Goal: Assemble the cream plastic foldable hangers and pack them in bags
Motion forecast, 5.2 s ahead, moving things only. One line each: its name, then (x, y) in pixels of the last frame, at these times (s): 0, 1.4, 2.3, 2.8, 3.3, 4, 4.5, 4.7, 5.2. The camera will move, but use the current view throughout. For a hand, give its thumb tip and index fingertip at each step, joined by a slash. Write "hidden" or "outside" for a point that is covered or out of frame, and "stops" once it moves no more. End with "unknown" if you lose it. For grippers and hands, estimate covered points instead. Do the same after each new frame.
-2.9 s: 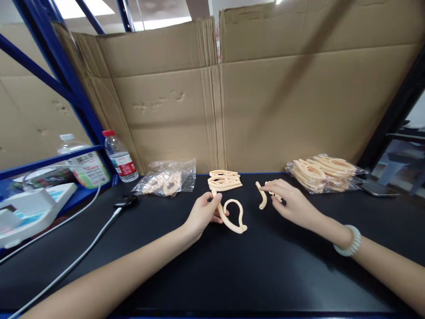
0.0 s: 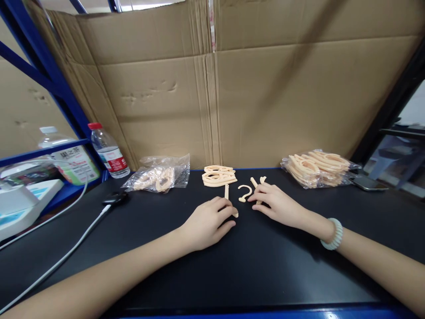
cream foldable hanger: (220, 181) (223, 176) (218, 165) (245, 201) (223, 195) (238, 218) (228, 238) stops
small cream hanger extension clip: hidden hidden hidden hidden (242, 216) (273, 193) (274, 209) (268, 214) (266, 241)
left hand: (233, 221)/(238, 214) (226, 182)/(226, 177) (214, 175)/(216, 163) (238, 212)/(242, 188) (220, 192)/(223, 187) (243, 217)/(247, 220) (245, 215)/(247, 219) (244, 214)/(245, 224) (245, 216)/(240, 229)
right hand: (254, 204)/(248, 202) (270, 186)/(261, 184) (266, 189)/(258, 185) (253, 198)/(253, 200) (255, 206)/(259, 208) (255, 207)/(255, 204) (251, 212)/(249, 213) (253, 213)/(248, 217) (253, 221)/(253, 229)

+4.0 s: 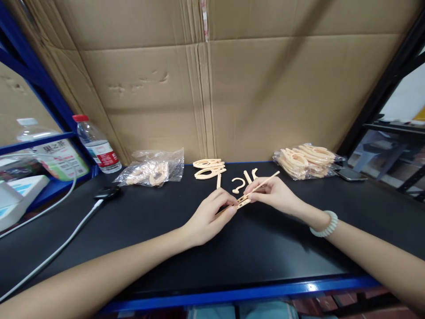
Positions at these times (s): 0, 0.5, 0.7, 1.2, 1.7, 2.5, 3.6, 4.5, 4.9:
cream foldable hanger: (230, 207) (220, 226) (221, 227) (219, 228) (212, 208) (219, 209) (224, 203) stops
cream plastic hanger arm: hidden hidden hidden hidden hidden (225, 213) (252, 191) (250, 185) (257, 174)
small cream hanger extension clip: (263, 183) (263, 198) (258, 203) (256, 228) (266, 163) (259, 182) hidden hidden hidden
left hand: (235, 207)/(239, 209) (237, 205)/(239, 209) (236, 205)/(237, 214) (237, 206)/(233, 218) (229, 186)/(232, 191) (223, 183)/(230, 184) (229, 188)/(227, 197) stops
right hand: (246, 198)/(247, 195) (242, 202)/(240, 203) (244, 202)/(239, 207) (244, 210)/(245, 218) (265, 171)/(261, 167) (232, 234)/(229, 230) (242, 208)/(241, 212) (243, 209)/(243, 216) (254, 183)/(250, 184)

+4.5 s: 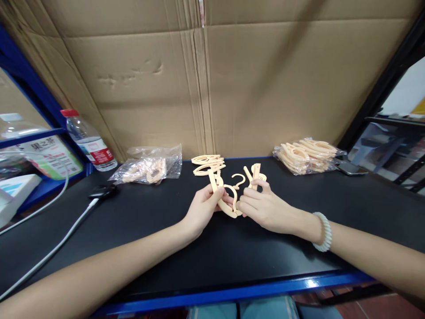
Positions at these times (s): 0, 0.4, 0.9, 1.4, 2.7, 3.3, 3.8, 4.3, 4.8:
cream foldable hanger: (222, 200) (221, 200) (221, 201) (221, 201) (221, 196) (222, 205) (224, 211) (206, 217) (217, 206)
cream plastic hanger arm: (254, 182) (261, 169) (248, 176) (253, 177) stops
cream plastic hanger hook: (232, 191) (230, 191) (231, 192) (231, 192) (240, 212) (221, 215) (221, 227) (215, 207) (226, 193)
small cream hanger extension clip: hidden hidden hidden hidden (227, 177) (261, 212) (264, 218) (275, 161) (260, 172)
left hand: (227, 185)/(226, 194) (227, 186)/(227, 193) (226, 186)/(227, 194) (226, 186)/(227, 192) (230, 188)/(229, 177) (223, 195)/(235, 186) (230, 201)/(230, 207) (223, 185)/(224, 196) (213, 179)/(212, 188)
right hand: (244, 205)/(244, 213) (255, 179)/(251, 180) (246, 188)/(242, 189) (258, 179)/(252, 178) (242, 201)/(229, 187) (241, 191)/(239, 200) (239, 202)/(246, 215) (266, 163)/(259, 165) (267, 174)/(255, 177)

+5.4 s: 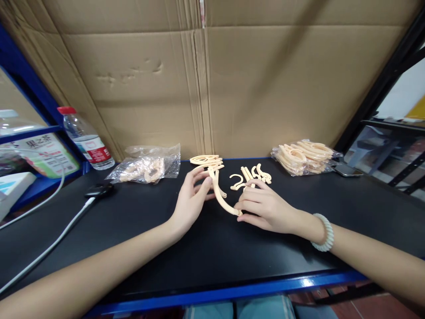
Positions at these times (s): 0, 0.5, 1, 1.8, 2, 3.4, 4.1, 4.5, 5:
cream foldable hanger: (222, 199) (223, 196) (212, 195) (208, 184) (213, 186) (218, 177) (219, 176) (215, 184) (215, 184)
cream plastic hanger hook: (242, 205) (242, 205) (246, 214) (247, 189) (246, 185) (238, 180) stops
left hand: (213, 179)/(209, 172) (236, 213)/(232, 209) (232, 216)/(229, 222) (224, 199)/(227, 200) (219, 197)/(222, 198) (223, 195)/(228, 192) (221, 194)/(227, 189) (204, 178)/(205, 170) (198, 174)/(197, 176)
right hand: (239, 216)/(238, 214) (238, 216)/(241, 216) (235, 227)/(241, 224) (241, 195)/(240, 194) (243, 189)/(242, 189) (259, 182)/(249, 174) (258, 181)/(255, 180) (262, 170)/(258, 169) (261, 170)/(258, 170)

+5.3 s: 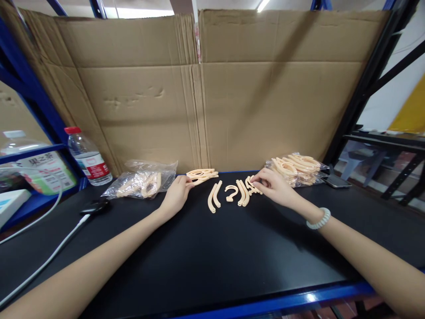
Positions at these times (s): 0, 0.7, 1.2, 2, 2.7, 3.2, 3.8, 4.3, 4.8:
cream foldable hanger: (201, 179) (230, 186) (235, 188) (209, 197) (220, 212) (208, 237) (207, 241) (203, 215) (210, 214)
small cream hanger extension clip: hidden hidden hidden (227, 215) (256, 181) (250, 204) (256, 229) (262, 168) (252, 182)
left hand: (192, 183)/(192, 184) (219, 208)/(219, 192) (216, 204)/(217, 185) (212, 197)/(213, 202) (224, 208)/(227, 213) (228, 218)/(231, 224) (230, 221)/(226, 236) (217, 194)/(221, 197) (214, 195)/(220, 191)
right hand: (253, 183)/(252, 185) (250, 180)/(249, 186) (251, 179)/(253, 190) (237, 202)/(241, 206) (242, 195)/(246, 193) (234, 211)/(231, 213) (239, 223)/(232, 234) (260, 179)/(255, 173) (256, 183)/(249, 177)

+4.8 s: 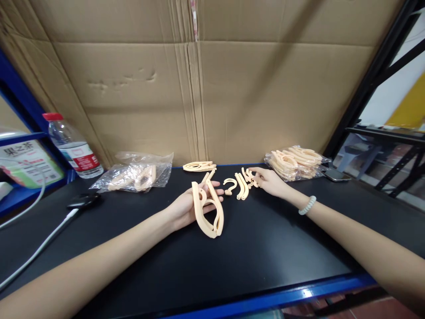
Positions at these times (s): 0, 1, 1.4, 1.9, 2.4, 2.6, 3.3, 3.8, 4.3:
cream foldable hanger: (208, 209) (210, 213) (214, 210) (213, 205) (211, 199) (205, 199) (206, 198) (207, 199) (211, 208)
cream plastic hanger arm: hidden (220, 208) (224, 201) (238, 190) (247, 187) (262, 177) (247, 186) (243, 185) (243, 185)
left hand: (212, 188)/(218, 185) (211, 191)/(219, 185) (217, 190)/(223, 195) (216, 191)/(217, 199) (211, 189)/(215, 197) (204, 190)/(210, 193) (205, 189)/(209, 192) (206, 189)/(209, 192) (221, 196)/(220, 197)
right hand: (256, 176)/(248, 170) (228, 233)/(221, 222) (226, 232)/(224, 225) (230, 211)/(228, 212) (234, 206)/(235, 214) (243, 195)/(244, 201) (252, 191)/(245, 196) (251, 190)/(245, 193) (232, 221)/(222, 223)

